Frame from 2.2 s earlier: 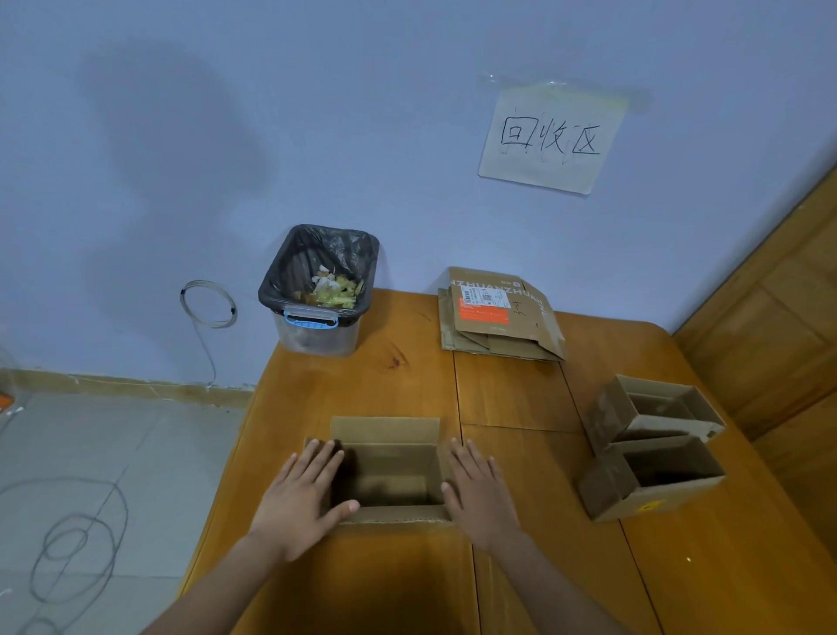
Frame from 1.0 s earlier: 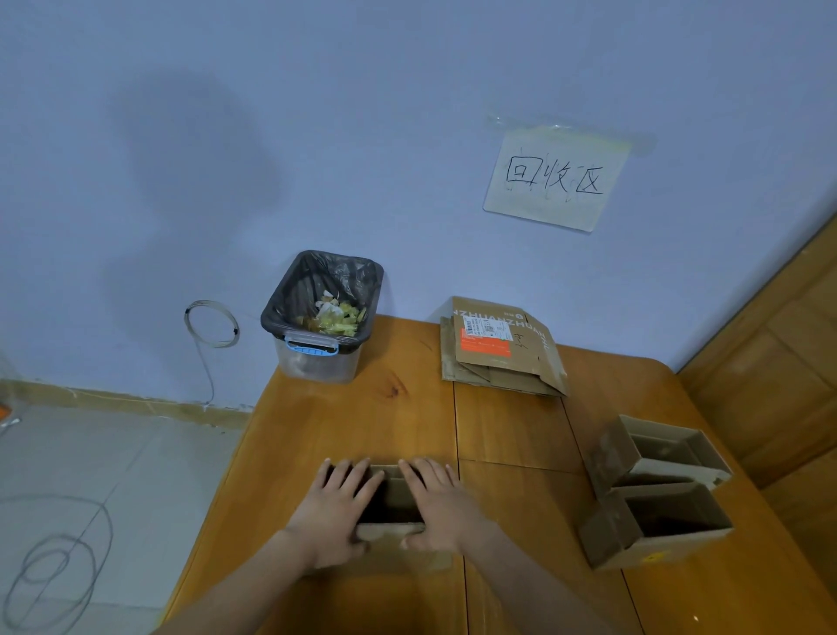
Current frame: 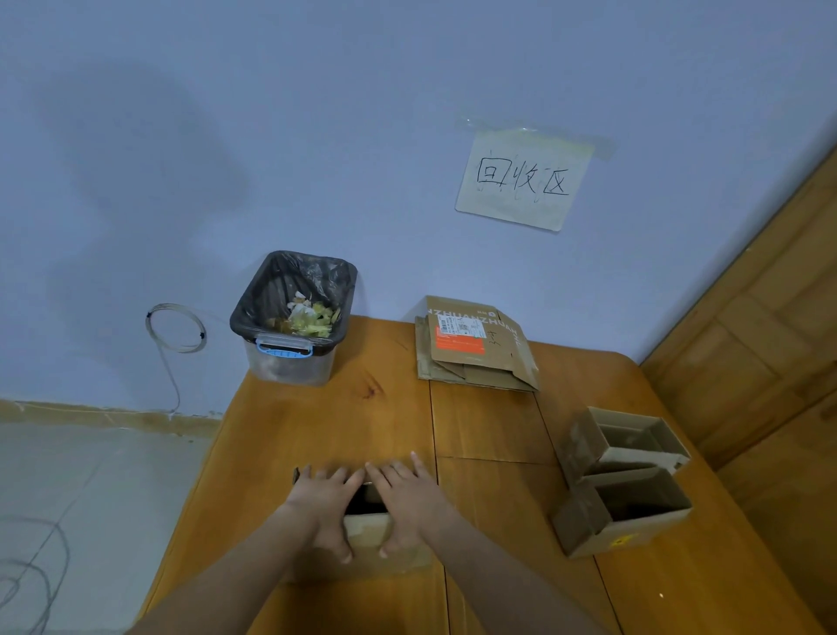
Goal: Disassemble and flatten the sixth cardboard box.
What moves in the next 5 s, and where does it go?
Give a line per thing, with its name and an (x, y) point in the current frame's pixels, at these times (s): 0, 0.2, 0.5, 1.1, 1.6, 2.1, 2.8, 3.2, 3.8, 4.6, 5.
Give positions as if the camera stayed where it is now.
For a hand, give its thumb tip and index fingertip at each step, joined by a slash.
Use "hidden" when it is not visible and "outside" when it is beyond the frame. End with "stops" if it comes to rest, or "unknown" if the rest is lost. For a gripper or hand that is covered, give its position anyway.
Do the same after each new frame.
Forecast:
plain brown cardboard box: (366, 526) (365, 528) (366, 537) (372, 564) (388, 523) (349, 528) (367, 538) stops
left hand: (347, 555)/(366, 464) (349, 552)/(364, 472) (352, 552)/(366, 484) (366, 546)/(392, 475) (399, 550)/(394, 490) (358, 548)/(348, 495) (365, 553)/(349, 531) (359, 548)/(350, 512) (358, 546)/(351, 510) (354, 529)/(340, 493) (339, 539)/(329, 502)
right hand: (382, 551)/(367, 459) (379, 549)/(365, 462) (386, 551)/(376, 480) (396, 543)/(397, 481) (401, 522)/(406, 476) (352, 530)/(356, 488) (377, 528)/(373, 504) (377, 528)/(373, 500) (389, 540)/(395, 506) (386, 543)/(393, 504) (408, 537)/(412, 502)

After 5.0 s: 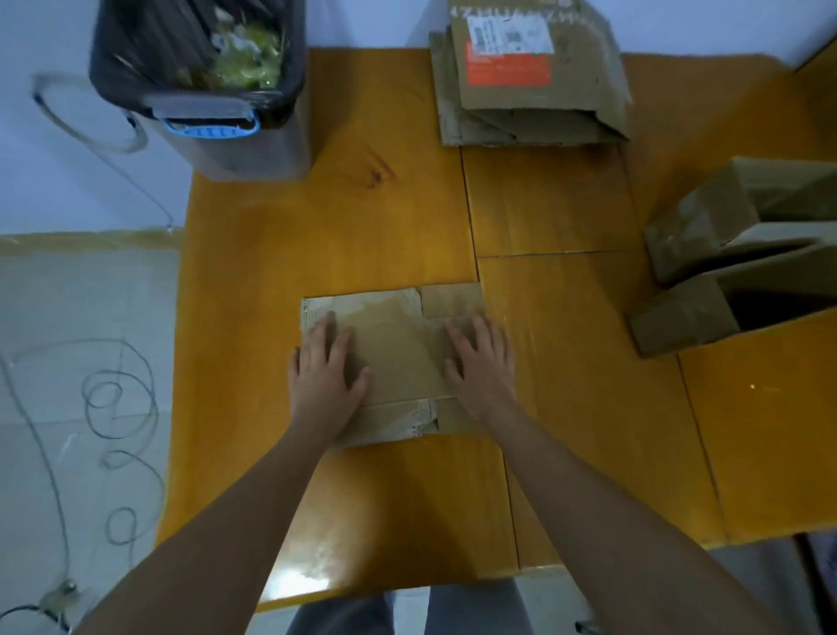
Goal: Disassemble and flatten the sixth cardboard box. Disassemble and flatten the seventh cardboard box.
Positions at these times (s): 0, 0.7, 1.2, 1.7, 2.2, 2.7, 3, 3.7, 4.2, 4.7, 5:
plain brown cardboard box: (395, 364) (397, 387) (424, 329) (620, 88) outside (602, 4) (543, 39) (541, 50) (540, 39) stops
cardboard box with yellow sticker: (739, 301) (739, 301) (739, 301) (739, 301) (739, 301) (739, 301) (739, 301) (739, 301) (739, 301) (726, 307) (712, 317)
left hand: (365, 369)/(345, 330) (371, 409)/(337, 368) (394, 342)/(370, 303) (602, 87)/(570, 24) outside outside (528, 32)/(502, 15) (517, 62)/(509, 62) (735, 150)/(678, 141) (775, 352)/(741, 251) (725, 353)/(731, 270)
right hand: (448, 358)/(449, 318) (455, 381)/(480, 345) (485, 322)/(506, 281) (682, 97)/(731, 36) outside outside (586, 35)/(599, 20) (590, 72)/(585, 65) (742, 54)/(725, 60) (834, 230)/(808, 218) (769, 356)/(764, 260)

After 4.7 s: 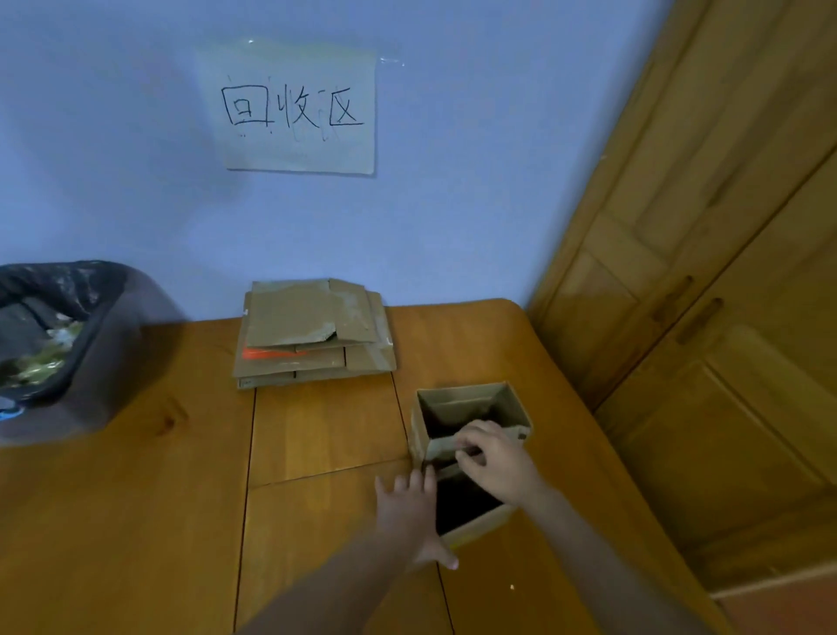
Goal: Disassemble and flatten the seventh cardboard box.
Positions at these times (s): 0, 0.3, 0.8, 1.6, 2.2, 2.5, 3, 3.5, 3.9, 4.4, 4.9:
cardboard box with yellow sticker: (460, 508) (447, 519) (342, 531) outside outside outside outside outside outside outside outside
left hand: (456, 559)/(430, 463) (421, 566)/(420, 482) (292, 618)/(297, 511) outside outside outside outside outside outside outside outside
right hand: (454, 448)/(449, 437) (443, 566)/(431, 473) (348, 585)/(341, 495) outside outside outside outside outside outside outside outside

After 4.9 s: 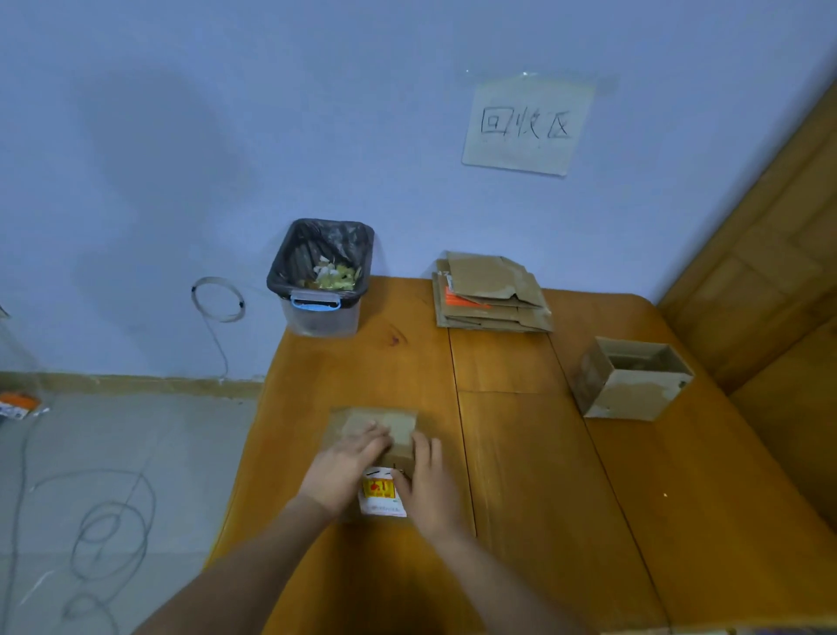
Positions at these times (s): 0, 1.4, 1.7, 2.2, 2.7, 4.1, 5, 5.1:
cardboard box with yellow sticker: (374, 465) (394, 466) (394, 463) (395, 466) (392, 468) stops
left hand: (370, 459)/(391, 428) (396, 460)/(394, 423) (392, 457)/(393, 426) (394, 458)/(395, 425) stops
right hand: (392, 466)/(409, 428) (410, 454)/(409, 437) (410, 452)/(404, 437) (411, 455)/(405, 441) (414, 457)/(400, 444) (418, 461)/(399, 455) (420, 461)/(407, 442) (420, 462)/(409, 438)

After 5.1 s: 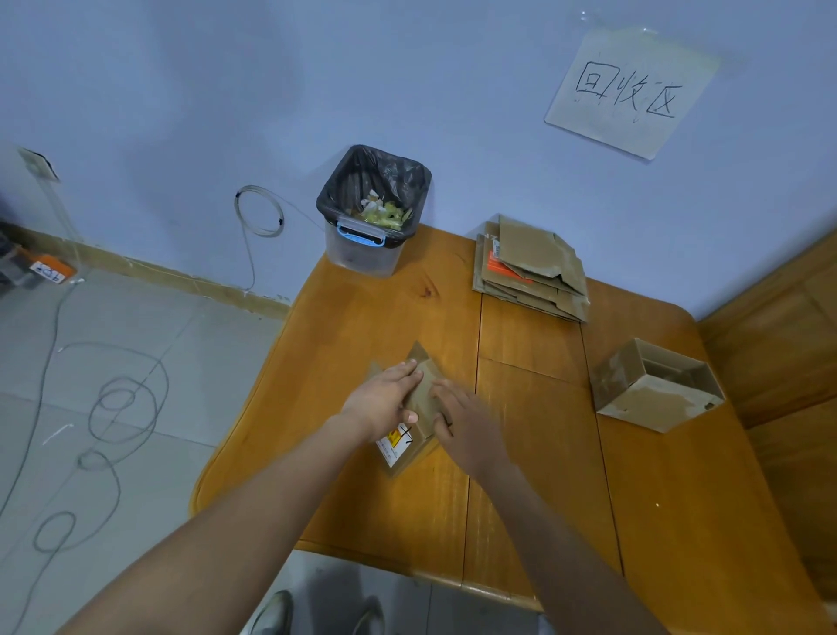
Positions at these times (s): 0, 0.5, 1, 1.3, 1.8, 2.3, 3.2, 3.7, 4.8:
right hand: (438, 413)/(431, 387) (439, 423)/(435, 395) (427, 422)/(442, 414) (426, 422)/(440, 412) (453, 408)/(447, 399) (448, 405)/(445, 390) (449, 406)/(444, 385) (447, 407)/(444, 386) (445, 408)/(439, 392)

